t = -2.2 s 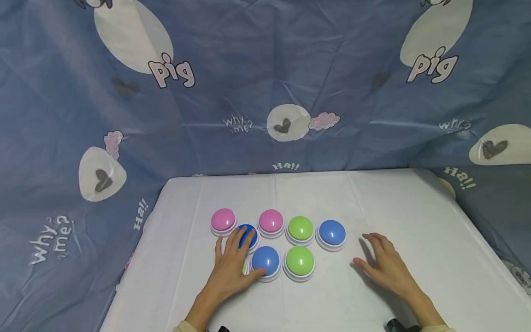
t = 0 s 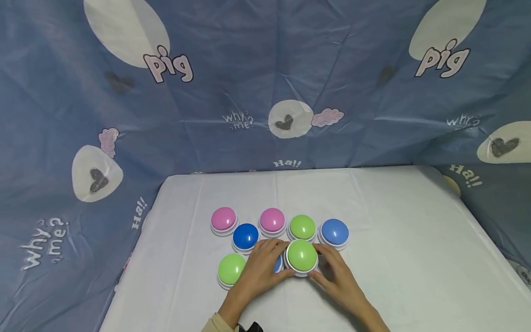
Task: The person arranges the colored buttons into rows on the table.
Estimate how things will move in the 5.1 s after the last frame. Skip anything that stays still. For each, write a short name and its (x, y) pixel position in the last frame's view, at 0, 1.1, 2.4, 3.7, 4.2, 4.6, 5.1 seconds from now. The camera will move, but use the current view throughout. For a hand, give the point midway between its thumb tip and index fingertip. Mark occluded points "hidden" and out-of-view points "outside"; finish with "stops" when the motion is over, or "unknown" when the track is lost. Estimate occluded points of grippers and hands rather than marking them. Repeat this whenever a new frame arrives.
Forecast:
green button with white base: (301, 257) (290, 217) (279, 183) (274, 178) stops
left hand: (289, 258) (277, 218) (268, 186) (264, 181) (261, 181) (260, 181) (261, 198)
right hand: (306, 259) (294, 217) (281, 182) (276, 177) (275, 177) (279, 180) (281, 194)

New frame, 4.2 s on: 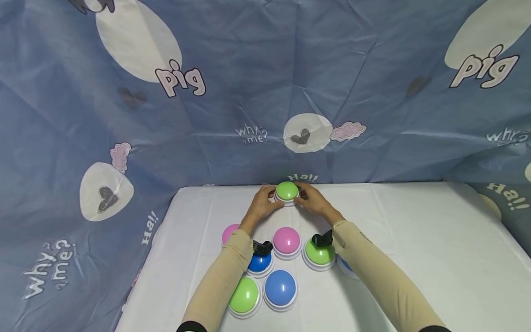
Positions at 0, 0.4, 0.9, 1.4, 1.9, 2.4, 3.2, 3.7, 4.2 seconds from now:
left hand: (275, 195) (273, 194) (275, 215) (285, 270) (280, 290) (277, 287) (278, 289) (279, 287) (282, 283)
right hand: (290, 191) (294, 194) (296, 210) (301, 261) (293, 278) (288, 282) stops

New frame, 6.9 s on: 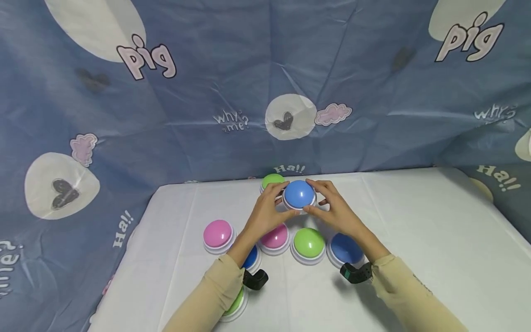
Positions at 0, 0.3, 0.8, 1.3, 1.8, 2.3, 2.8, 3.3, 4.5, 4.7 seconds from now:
light blue button with white base: (299, 196) (301, 188) (304, 181) (306, 181) (307, 182) stops
left hand: (288, 197) (291, 190) (293, 183) (295, 183) (297, 183) (297, 184) (297, 183) (298, 183) (270, 191) (253, 204)
right hand: (300, 195) (302, 187) (305, 180) (307, 180) (308, 181) (310, 182) (310, 183) (311, 183) (316, 199) (315, 211)

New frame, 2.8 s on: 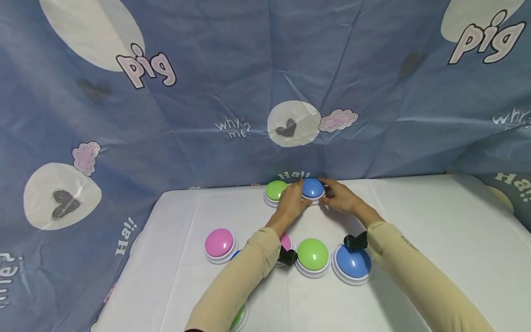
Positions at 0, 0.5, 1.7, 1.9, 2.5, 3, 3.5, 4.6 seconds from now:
green button with white base: (237, 317) (237, 317) (237, 317) (237, 317) (237, 317) (237, 317) (226, 318) (226, 319)
left hand: (301, 190) (302, 190) (272, 200) (255, 213) (226, 260) (222, 281) (223, 303) (220, 310)
right hand: (315, 190) (316, 190) (320, 208) (319, 221) (294, 266) (267, 292) (243, 303) (237, 310)

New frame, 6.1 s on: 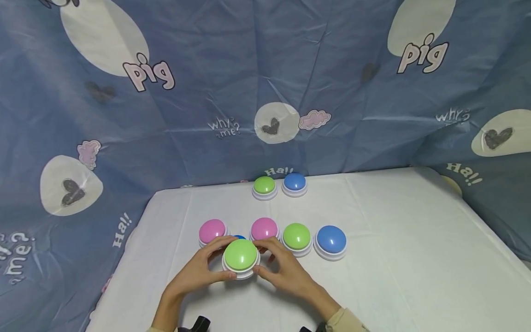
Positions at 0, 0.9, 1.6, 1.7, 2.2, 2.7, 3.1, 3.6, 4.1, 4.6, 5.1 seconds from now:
green button with white base: (241, 257) (264, 232) (282, 214) (285, 212) (298, 202) (308, 193) (314, 189) (318, 185) (321, 182) stops
left hand: (232, 257) (254, 232) (273, 214) (276, 212) (290, 202) (299, 194) (304, 191) (308, 188) (311, 184) (316, 186) (318, 188)
right hand: (247, 256) (267, 232) (286, 214) (289, 212) (301, 203) (311, 195) (318, 190) (321, 187) (324, 184) stops

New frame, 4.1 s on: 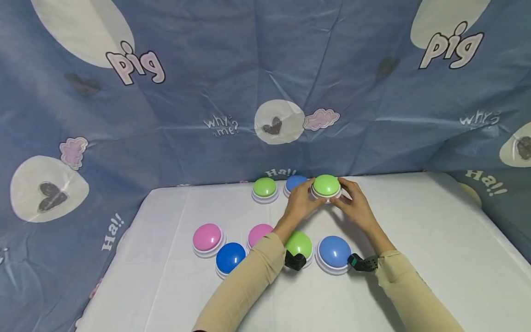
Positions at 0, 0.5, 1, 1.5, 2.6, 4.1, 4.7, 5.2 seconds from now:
left hand: (315, 189) (321, 191) (322, 193) (322, 194) (324, 238) (326, 252) stops
right hand: (329, 188) (331, 188) (331, 187) (329, 187) (332, 214) (332, 252) stops

